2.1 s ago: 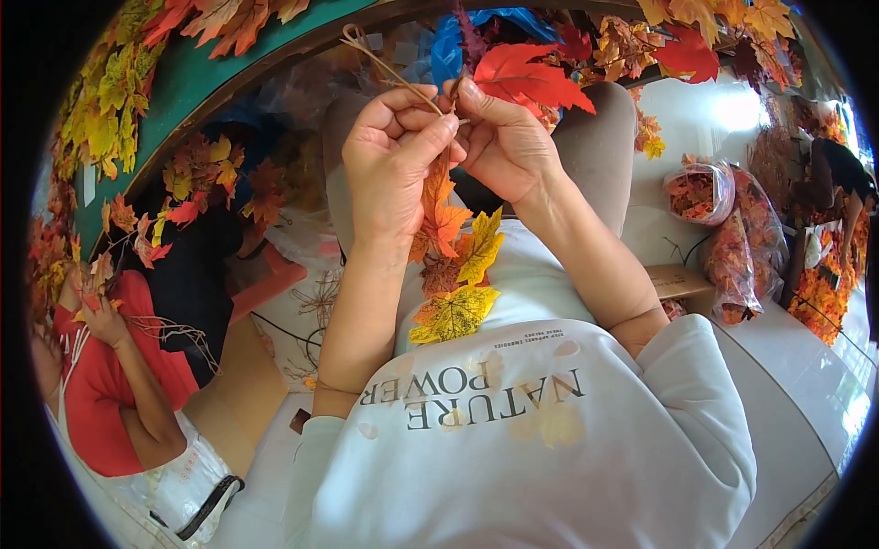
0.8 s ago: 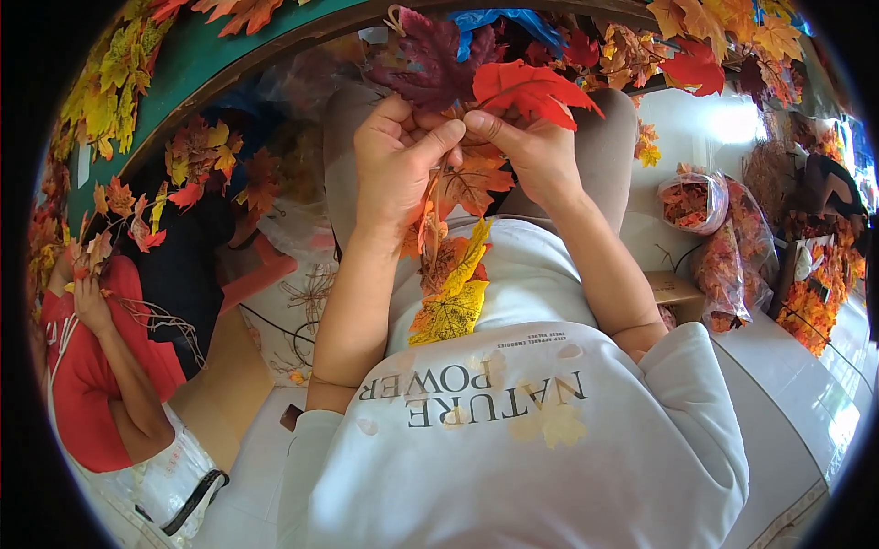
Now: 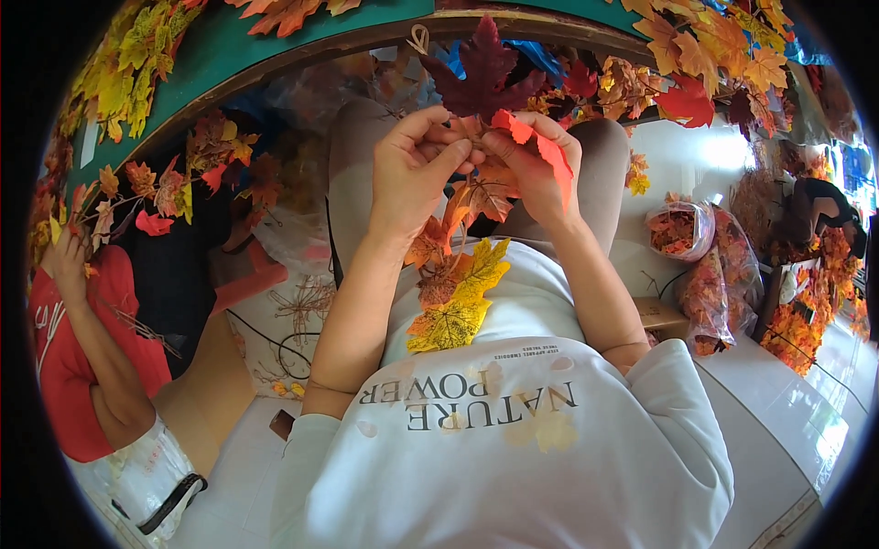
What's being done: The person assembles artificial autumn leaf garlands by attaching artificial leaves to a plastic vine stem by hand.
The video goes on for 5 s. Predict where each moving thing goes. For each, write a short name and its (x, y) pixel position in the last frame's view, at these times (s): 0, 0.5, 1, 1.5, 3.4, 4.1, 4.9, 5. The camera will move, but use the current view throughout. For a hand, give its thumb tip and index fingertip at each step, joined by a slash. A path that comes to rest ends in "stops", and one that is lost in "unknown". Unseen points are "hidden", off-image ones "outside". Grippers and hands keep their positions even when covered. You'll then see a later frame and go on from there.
autumn leaf garland on brown vine: (450, 254) (448, 254) (449, 255) (445, 253) (436, 137) (465, 196) (451, 245) (454, 240)
red and purple leaf sprig: (505, 103) (444, 114) (442, 139) (455, 198) (349, 134) (389, 94) (660, 91) (644, 93)
left hand: (464, 142)/(460, 115) (458, 153)/(453, 130) (442, 157)/(434, 111) (417, 128)/(435, 110) (338, 117)/(340, 106) (416, 127)/(416, 113) (439, 193)/(443, 186) (443, 188)/(449, 183)
right hand: (491, 138)/(495, 126) (479, 136)/(483, 125) (472, 160)/(474, 148) (476, 172)/(462, 154) (481, 129)/(472, 104) (406, 112)/(424, 97) (609, 89)/(599, 94) (613, 96)/(612, 83)

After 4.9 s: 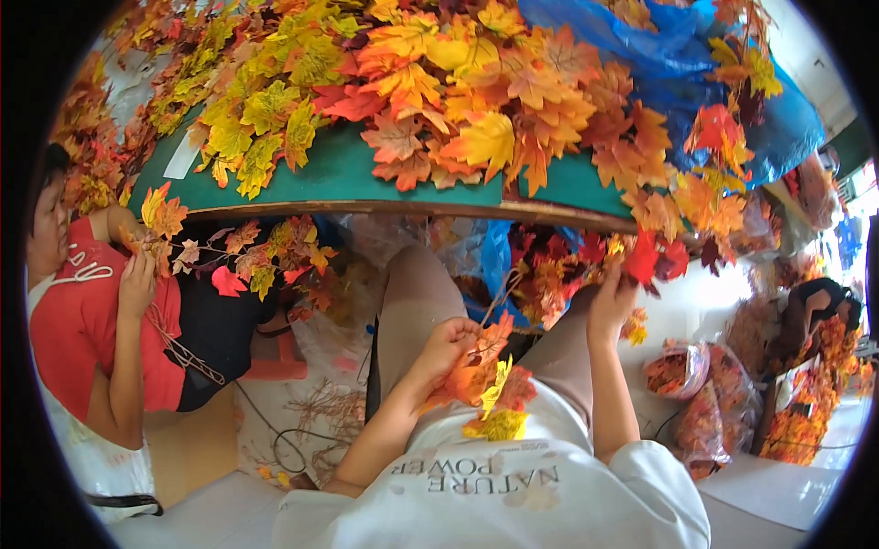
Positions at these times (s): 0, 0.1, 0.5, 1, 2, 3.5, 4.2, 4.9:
red and purple leaf sprig: (643, 258) (625, 266) outside (360, 49) stops
yellow leaf sprig with red tips: (485, 141) (485, 141) (485, 141) (487, 141) hidden (493, 262) (500, 265) (501, 265)
left hand: (478, 333)/(482, 329) (483, 329)/(487, 326) (464, 327)/(474, 323) (465, 328)/(472, 311) (463, 308)/(465, 301) (492, 315)/(484, 280) stops
right hand: (608, 260)/(600, 265) (607, 269)/(607, 260) (474, 30)/(482, 15) (516, 136)/(520, 125) (535, 1)/(532, 3) (508, 292)/(506, 286) (512, 294)/(509, 290) (509, 299)/(509, 295)

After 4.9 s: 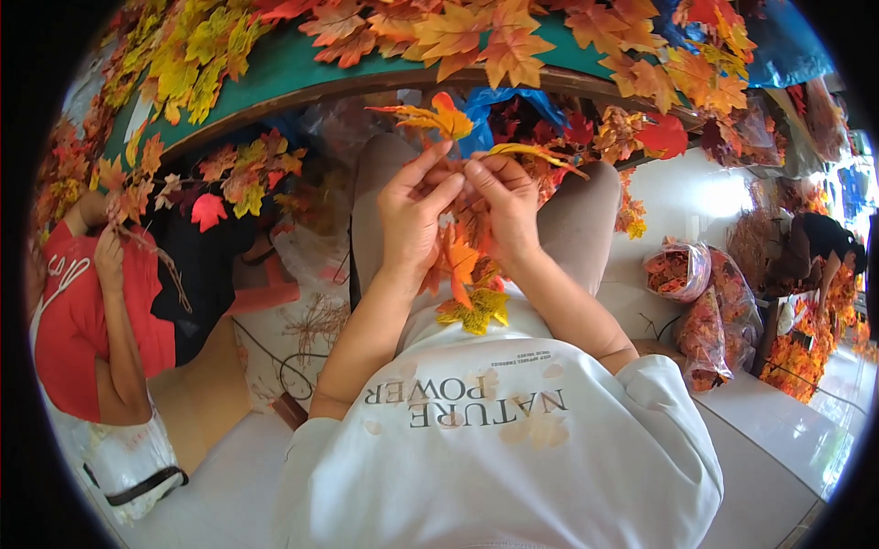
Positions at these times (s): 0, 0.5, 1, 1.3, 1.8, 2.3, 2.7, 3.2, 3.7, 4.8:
autumn leaf garland on brown vine: (467, 258) (448, 276) (436, 265) (434, 263) (423, 258) (422, 260) (426, 252) (416, 244) (410, 246) (438, 261)
yellow leaf sprig with red tips: (460, 130) (451, 163) (395, 182) (392, 182) (389, 180) (396, 185) (399, 176) (376, 175) (379, 172) (394, 173)
left hand: (457, 178)/(447, 145) (435, 192)/(435, 177) (383, 189)/(387, 170) (384, 189)/(388, 171) (380, 187)/(392, 174) (383, 188)/(397, 175) (389, 189)/(403, 170) (372, 189)/(394, 173) (372, 182)/(379, 164) (398, 192)/(396, 166)
right hand: (472, 165)/(473, 163) (451, 197)/(452, 192) (643, 81)/(659, 72) (600, 71)/(599, 54) (569, 17)/outside outside (647, 22)/(643, 21) (599, 17)/(599, 12) outside (693, 50)/(685, 39)

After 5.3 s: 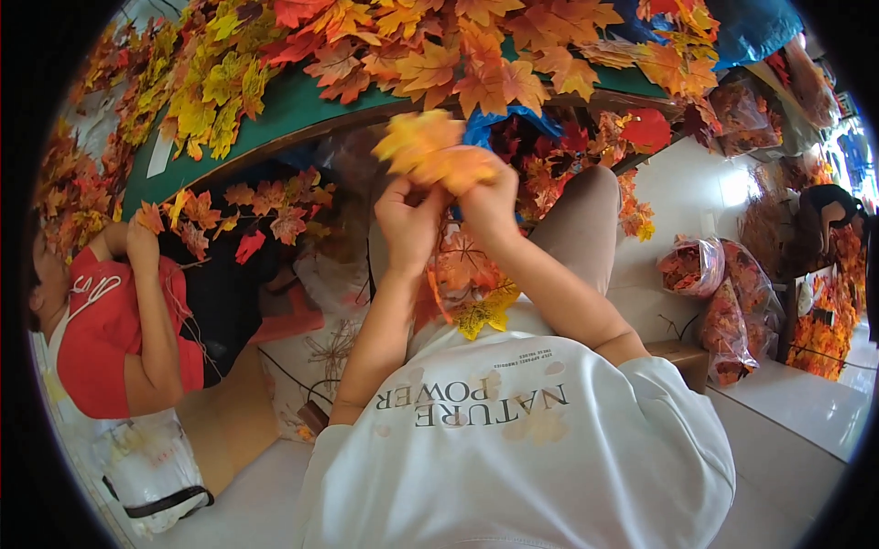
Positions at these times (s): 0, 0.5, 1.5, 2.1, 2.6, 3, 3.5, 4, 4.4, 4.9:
yellow leaf sprig with red tips: (405, 137) (439, 175) (510, 260) (525, 259) (521, 252) (493, 269) (480, 257) (474, 249) (448, 218) (479, 231)
orange leaf sprig: (450, 162) (482, 151) (474, 172) (513, 155) (509, 157) (497, 155) (507, 153) (483, 163) (512, 171) (499, 173)
left hand: (438, 179)/(432, 167) (463, 190)/(457, 174) (466, 201)/(460, 176) (489, 197)/(483, 181) (488, 194)/(482, 178) (483, 190)/(476, 172) (487, 187)/(482, 179) (471, 193)/(472, 176) (483, 187)/(476, 179) (457, 198)/(463, 181)
right hand: (446, 169)/(445, 157) (470, 163)/(474, 157) (485, 193)/(483, 173) (504, 173)/(503, 171) (503, 172)/(498, 171) (495, 179)/(495, 175) (498, 179)/(497, 176) (493, 177)/(490, 166) (494, 181)/(491, 167) (524, 176)/(494, 157)

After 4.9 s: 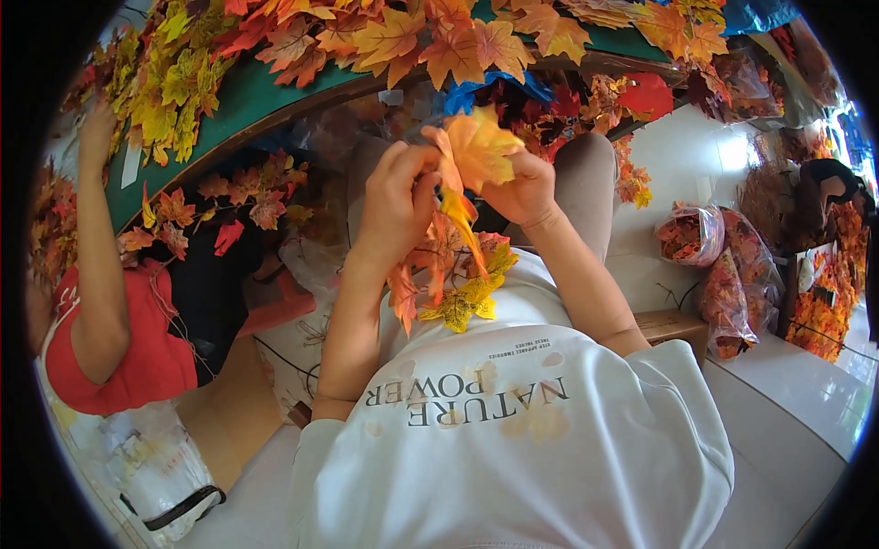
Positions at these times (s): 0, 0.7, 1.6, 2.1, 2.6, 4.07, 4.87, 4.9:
autumn leaf garland on brown vine: (446, 261) (451, 261) (429, 250) (421, 232) (418, 235) (422, 242) (411, 255) (411, 255)
yellow leaf sprig with red tips: (457, 213) (402, 162) (412, 167) (416, 169) (396, 162) (393, 174) hidden hidden
orange leaf sprig: (477, 147) (462, 184) (430, 206) (417, 216) (406, 208) (410, 214) hidden hidden
salmon veined leaf sprig: (288, 47) (288, 47) (288, 47) (289, 41) outside (383, 107) (405, 133) (405, 133)
left hand: (431, 176)/(436, 158) (421, 193)/(429, 174) (413, 179)/(414, 175) (379, 181)/(375, 171) (382, 181)/(380, 175) (379, 190)/(376, 182) stops
right hand: (505, 149)/(471, 128) (463, 158)/(460, 119) (427, 200)/(405, 156) (320, 30)/(309, 25) outside (373, 142)/(369, 119) (399, 160)/(394, 159) (399, 160)/(394, 159)

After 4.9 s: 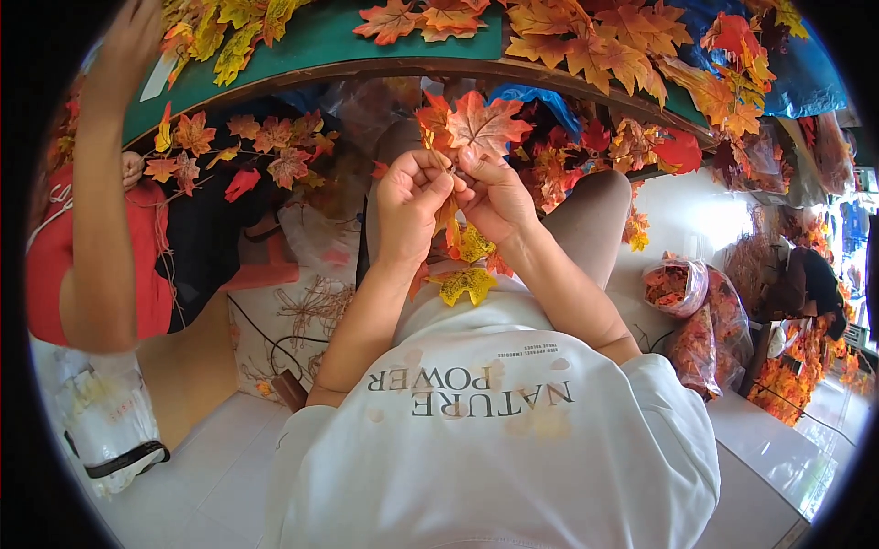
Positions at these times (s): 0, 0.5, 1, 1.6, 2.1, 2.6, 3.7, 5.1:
autumn leaf garland on brown vine: (460, 240) (462, 237) (462, 239) (461, 238) (459, 239) (462, 226) (464, 238) (426, 228)
salmon veined leaf sprig: (477, 125) (478, 124) (478, 128) (480, 133) (474, 141) (477, 136) (451, 145) (413, 223)
left hand: (448, 170)/(447, 162) (451, 167)/(451, 160) (452, 172)/(452, 164) (456, 174)/(454, 165) (458, 176)/(451, 166) (457, 167)/(453, 159) (452, 171)/(451, 163) (421, 201)/(424, 213)
right hand: (468, 148)/(462, 146) (471, 148)/(465, 144) (470, 150)/(465, 149) (468, 159)/(465, 152) (463, 168)/(467, 159) (469, 157)/(476, 152) (466, 168)/(474, 150) outside

